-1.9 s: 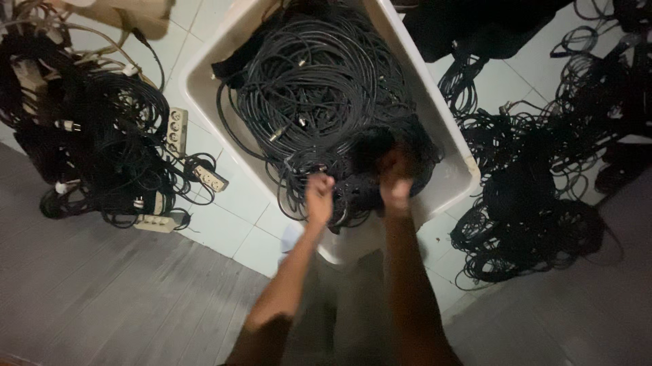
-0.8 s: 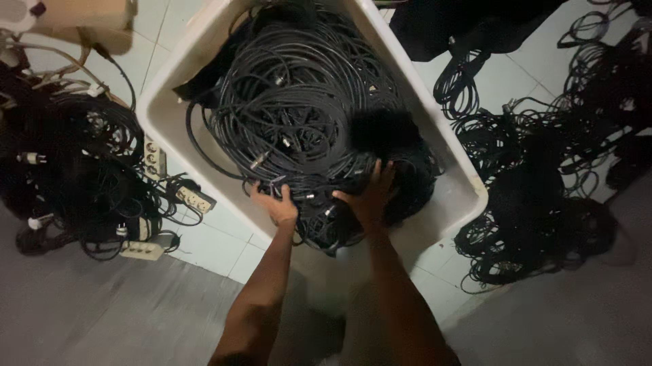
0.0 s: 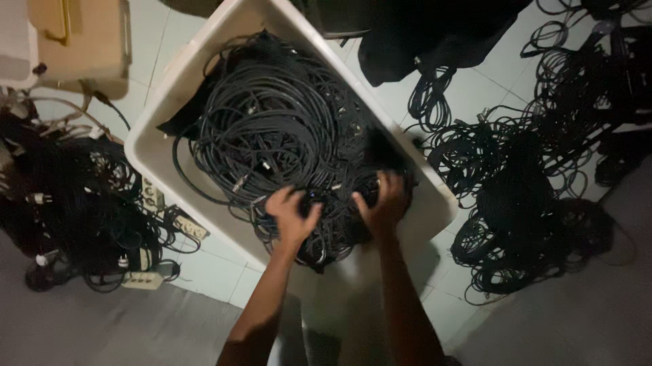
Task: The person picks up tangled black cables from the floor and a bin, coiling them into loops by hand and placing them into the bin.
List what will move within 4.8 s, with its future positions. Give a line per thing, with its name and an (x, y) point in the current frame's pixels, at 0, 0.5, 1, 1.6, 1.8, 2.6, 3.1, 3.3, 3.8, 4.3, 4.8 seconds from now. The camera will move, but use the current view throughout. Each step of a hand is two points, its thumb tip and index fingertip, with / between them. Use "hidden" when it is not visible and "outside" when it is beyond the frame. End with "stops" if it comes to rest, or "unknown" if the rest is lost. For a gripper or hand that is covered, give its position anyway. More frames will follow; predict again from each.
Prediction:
left hand: (317, 205)/(298, 191) (356, 199)/(344, 166) (360, 198)/(345, 169) (290, 196)/(262, 197) (288, 195)/(258, 194) (310, 283)/(281, 251) outside outside outside outside outside
right hand: (353, 195)/(384, 171) (361, 179)/(399, 158) (365, 180)/(396, 163) (345, 171)/(374, 163) (346, 168)/(373, 161) (347, 265)/(379, 233) outside outside outside outside outside

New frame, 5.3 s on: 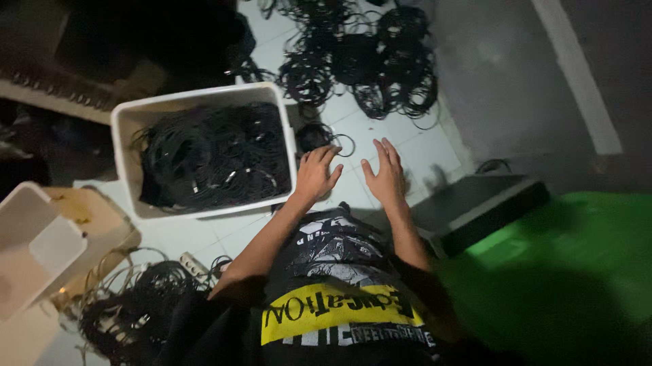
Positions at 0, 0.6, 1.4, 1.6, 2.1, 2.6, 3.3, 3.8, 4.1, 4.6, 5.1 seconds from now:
small coiled black cable bundle: (317, 139) (317, 139) (317, 139) (317, 139) (317, 139) (317, 139) (323, 139) (320, 135) (314, 101) (318, 94) (306, 81)
left hand: (341, 168)/(338, 148) (351, 167)/(349, 152) (343, 130)/(338, 118) (336, 110)/(327, 99) (319, 99)/(313, 99) (324, 143)/(320, 143) (332, 146)/(330, 150) (334, 134)/(329, 130) (336, 115)/(315, 107) (314, 99)/(310, 97) (292, 77)/(295, 73)
right hand: (364, 163)/(375, 141) (372, 165)/(381, 144) (355, 126)/(356, 104) (344, 105)/(342, 84) (320, 82)/(315, 72) (322, 134)/(319, 129) (328, 142)/(330, 139) (331, 131)/(331, 134) (316, 104)/(315, 106) (302, 73)/(298, 64) (315, 34)/(301, 65)

